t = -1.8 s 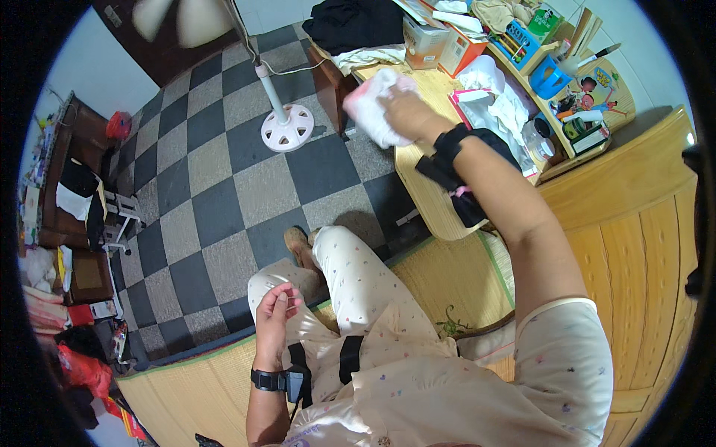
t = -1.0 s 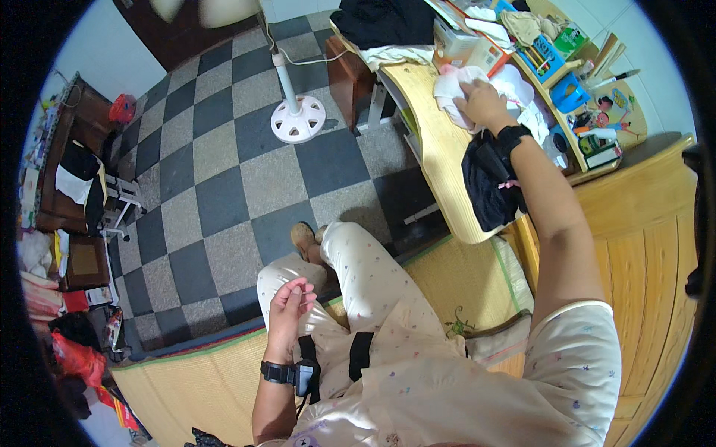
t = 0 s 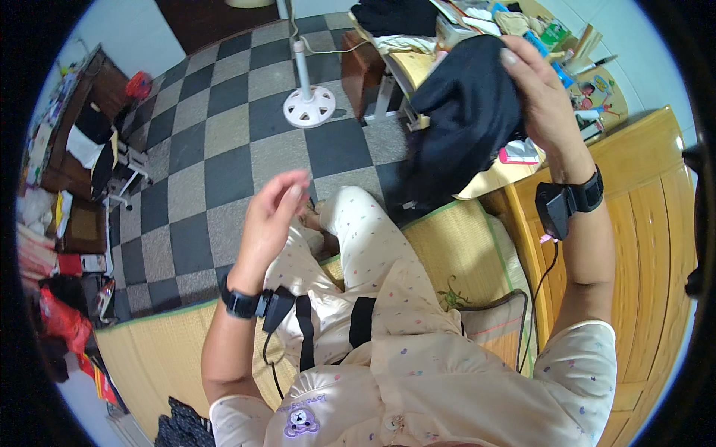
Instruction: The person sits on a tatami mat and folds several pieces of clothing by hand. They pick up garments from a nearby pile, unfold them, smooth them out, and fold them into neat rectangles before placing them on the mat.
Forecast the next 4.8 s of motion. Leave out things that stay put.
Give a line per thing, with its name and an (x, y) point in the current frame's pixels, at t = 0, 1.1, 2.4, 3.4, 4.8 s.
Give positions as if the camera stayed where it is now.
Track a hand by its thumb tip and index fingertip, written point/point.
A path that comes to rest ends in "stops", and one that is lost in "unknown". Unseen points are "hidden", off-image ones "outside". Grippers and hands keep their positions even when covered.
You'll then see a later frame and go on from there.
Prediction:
black satin underwear: (464, 117) (332, 151) (299, 188) (324, 146) (225, 199)
left hand: (298, 189)/(305, 176) (254, 156)/(254, 145) (239, 149)/(257, 148) (296, 171)/(298, 157) (176, 140)/(204, 137)
right hand: (508, 57)/(487, 43) (418, 32)/(380, 46) (348, 103)/(330, 107) (352, 98)/(317, 108) (328, 154)/(317, 161)

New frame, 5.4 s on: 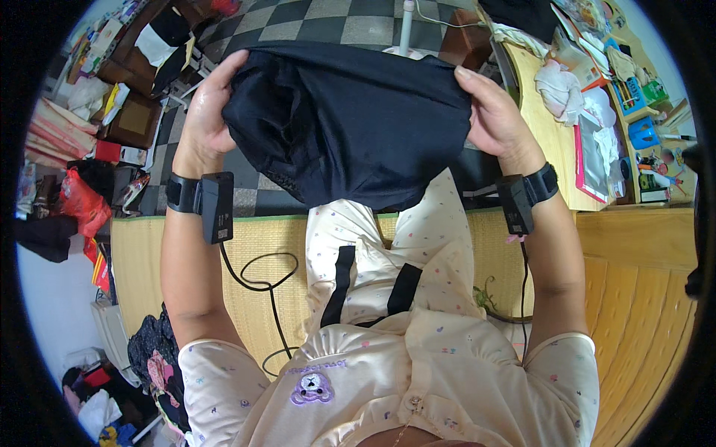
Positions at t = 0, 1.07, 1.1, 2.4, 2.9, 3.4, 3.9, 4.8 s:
black satin underwear: (349, 123) (349, 119) (351, 116) (363, 123) (350, 129) (358, 106) (365, 144) (364, 134)
left hand: (243, 52)/(271, 52) (282, 57)/(294, 65) (281, 59)/(292, 66) (280, 44)/(305, 34) (246, 79)/(250, 70) (272, 52)/(290, 46) (268, 74)/(287, 57) (262, 91)/(275, 74)
right hand: (461, 71)/(432, 70) (448, 117)/(441, 106) (456, 107)/(448, 93) (420, 141)/(428, 134) (446, 124)/(447, 116) (441, 140)/(445, 135) (462, 148)/(457, 140) (460, 122)/(460, 113)

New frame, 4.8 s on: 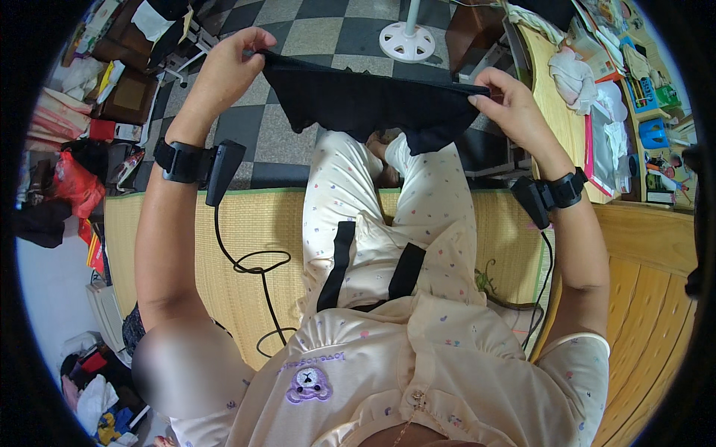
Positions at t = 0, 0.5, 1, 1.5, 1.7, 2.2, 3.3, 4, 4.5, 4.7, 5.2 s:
black satin underwear: (369, 103) (399, 128) (392, 109) (389, 167) (387, 156) (382, 154) (201, 190) (199, 241) stops
left hand: (260, 55)/(276, 38) (270, 51)/(299, 51) (275, 151)/(280, 117) (313, 173)/(310, 163) (333, 164)/(310, 139) (322, 159)/(324, 167) (176, 212)/(181, 194) (280, 176)/(276, 162) (359, 182)/(332, 134) (357, 182)/(330, 137) (355, 180)/(324, 143)
right hand: (473, 97)/(472, 88) (529, 83)/(516, 73) (522, 150)/(519, 130) (473, 158)/(469, 146) (452, 146)/(457, 129) (447, 143)/(443, 153) (386, 173)/(374, 161) (428, 135)/(421, 122) (545, 96)/(543, 91) (544, 71)/(546, 60) (537, 10)/outside

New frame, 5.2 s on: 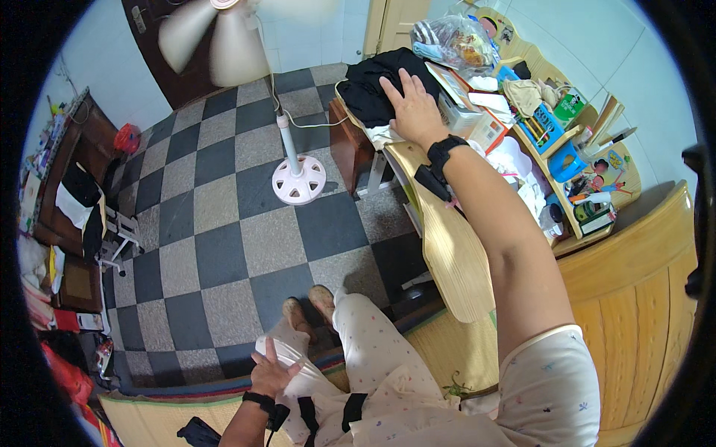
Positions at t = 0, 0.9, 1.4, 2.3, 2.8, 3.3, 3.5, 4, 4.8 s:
black folded garment: (383, 86) (383, 86) (383, 86) (385, 86) (396, 66) (350, 132) (334, 233) (265, 380) (269, 442)
left hand: (304, 366)/(264, 340) (301, 370)/(261, 342) (303, 368)/(263, 340) (306, 366)/(264, 341) (307, 363)/(266, 336) (308, 361)/(269, 334) (335, 348)/(323, 329) (238, 388)/(271, 373) outside
right hand: (398, 113)/(383, 79) (399, 121)/(391, 79) (378, 127)/(381, 82) (381, 120)/(389, 86) (428, 55)/(430, 53) (392, 75)/(383, 80) (387, 185)/(376, 177) (345, 419)/(306, 425) (324, 381)/(311, 373)

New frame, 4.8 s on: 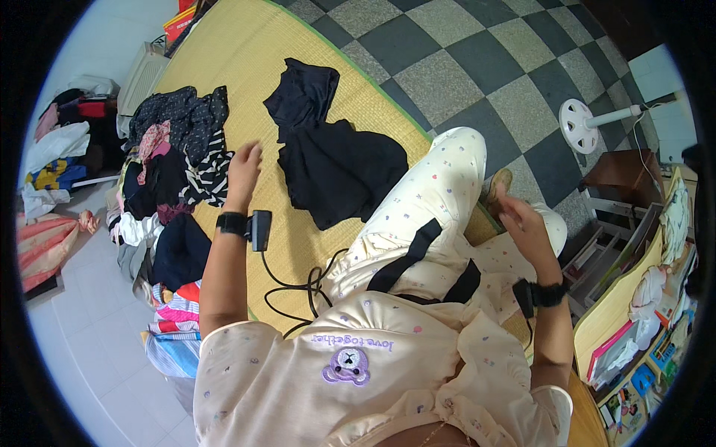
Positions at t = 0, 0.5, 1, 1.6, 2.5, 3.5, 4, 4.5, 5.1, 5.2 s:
black folded garment: (345, 168) (349, 166) (420, 170) (458, 142) (447, 185) (459, 211) (463, 211) (440, 178) (201, 78) (220, 109)
left hand: (259, 147)/(261, 143) (315, 162)/(300, 133) (375, 194)/(397, 166) (388, 157)/(421, 151) (428, 189)/(433, 163) (420, 222)/(435, 223) (421, 223)/(435, 223) (436, 161)/(439, 140) (178, 100)/(182, 94) (211, 131)/(225, 132)
right hand: (502, 219)/(501, 201) (506, 238)/(506, 224) (487, 218)/(496, 167) (512, 200)/(511, 171) (485, 193)/(490, 175) (489, 167)/(489, 167) (510, 167)/(507, 166) (527, 179)/(521, 178) (532, 199)/(526, 198) (529, 198)/(523, 197)

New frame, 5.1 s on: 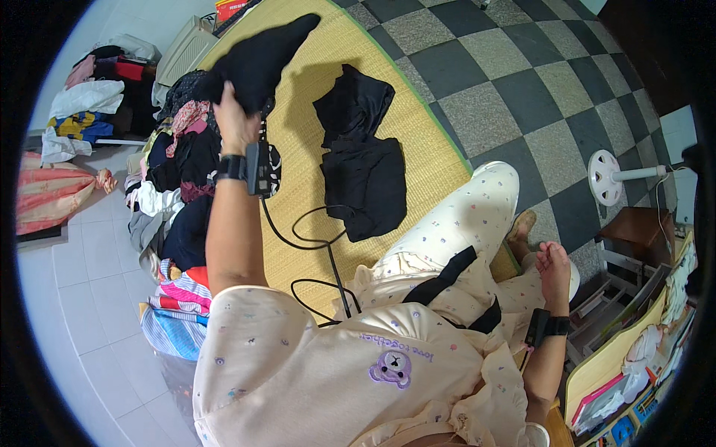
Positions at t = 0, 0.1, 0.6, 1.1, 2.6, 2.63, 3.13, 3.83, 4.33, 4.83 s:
black satin underwear: (355, 104) (355, 104) (355, 104) (355, 104) (355, 104) (355, 104) (319, 87) (292, 107) stops
black folded garment: (255, 65) (266, 100) (279, 114) (283, 117) hidden hidden hidden hidden hidden hidden
black folded garment: (365, 187) (365, 187) (365, 187) (369, 186) (277, 109) (277, 109) (277, 109) hidden hidden hidden
left hand: (229, 81)/(233, 76) (255, 120)/(268, 124) (320, 139)/(311, 122) (355, 188)/(326, 177) (333, 119)/(321, 98) (346, 123)/(333, 97) (298, 83)/(298, 73) (434, 160)/(446, 134) (489, 214)/(502, 176) (486, 210)/(498, 173)
right hand: (555, 245)/(549, 244) (552, 243)/(546, 242) (559, 244)/(555, 242) (545, 243)/(540, 241) (533, 253)/(529, 254) (532, 253)/(529, 255) (527, 258)/(527, 253) (521, 248)/(519, 246) (641, 291)/(652, 287) (660, 284)/(678, 281)

